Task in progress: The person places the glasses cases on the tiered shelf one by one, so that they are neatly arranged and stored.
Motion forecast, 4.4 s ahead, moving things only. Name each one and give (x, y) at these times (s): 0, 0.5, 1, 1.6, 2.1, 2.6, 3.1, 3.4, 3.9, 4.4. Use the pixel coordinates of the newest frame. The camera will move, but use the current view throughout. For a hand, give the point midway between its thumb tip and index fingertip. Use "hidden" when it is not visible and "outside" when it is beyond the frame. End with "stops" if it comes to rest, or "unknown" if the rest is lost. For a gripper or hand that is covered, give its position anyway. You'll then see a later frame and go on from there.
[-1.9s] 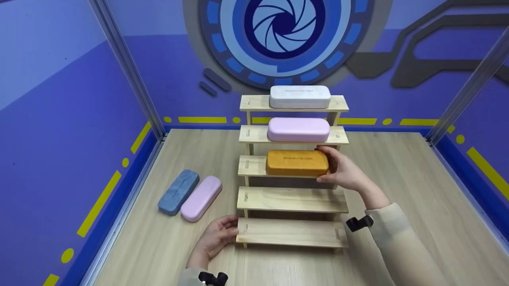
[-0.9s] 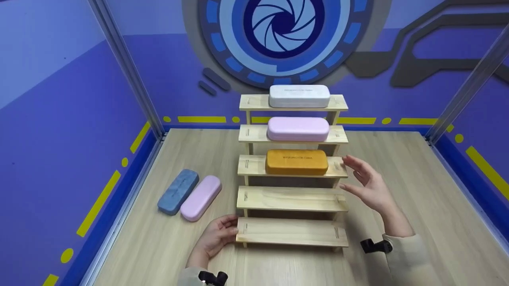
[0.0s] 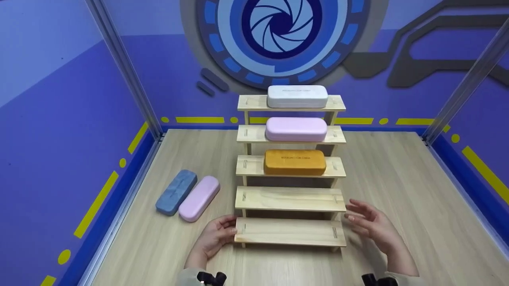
left hand: (242, 226) (241, 226) (242, 225) (221, 214) (194, 204) (193, 207) (196, 207) (196, 208) (193, 209) (189, 203)
right hand: (351, 210) (338, 225) stops

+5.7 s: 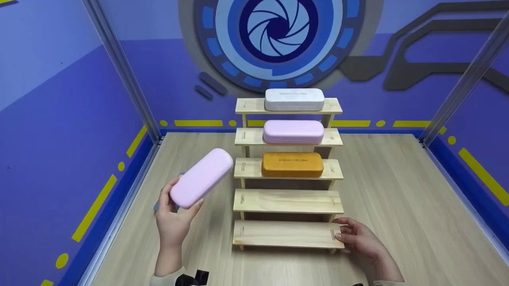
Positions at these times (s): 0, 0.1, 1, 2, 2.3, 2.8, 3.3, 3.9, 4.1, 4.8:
pink glasses case: (201, 178) (205, 178) (249, 179) (288, 191) (292, 193) (294, 197) stops
left hand: (193, 193) (197, 193) (236, 191) (274, 196) (279, 197) (284, 199) (281, 198) stops

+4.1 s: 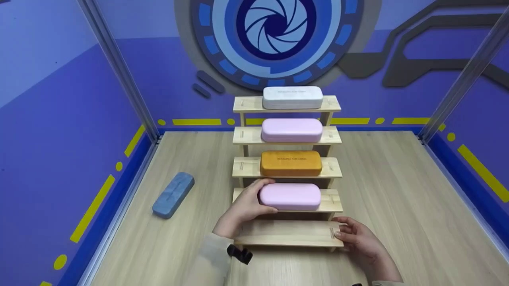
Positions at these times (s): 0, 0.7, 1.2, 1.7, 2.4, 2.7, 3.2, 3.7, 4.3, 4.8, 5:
left hand: (279, 199) (277, 198) (264, 200) (235, 199) (198, 194) (182, 194) (166, 197) (165, 202) (167, 206) stops

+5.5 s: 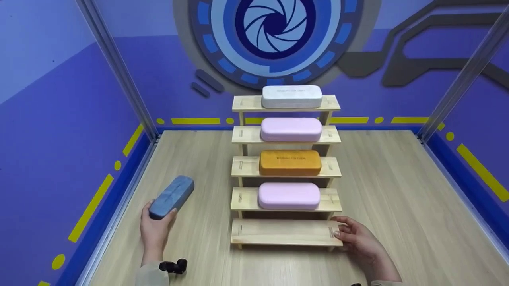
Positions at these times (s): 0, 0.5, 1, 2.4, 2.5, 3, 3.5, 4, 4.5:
blue glasses case: (172, 197) (174, 191) (181, 181) (257, 192) (265, 196) (286, 212) (294, 223) (293, 229) (293, 230)
left hand: (167, 207) (168, 202) (174, 193) (242, 201) (248, 204) (269, 217) (279, 226) (281, 230) (282, 232)

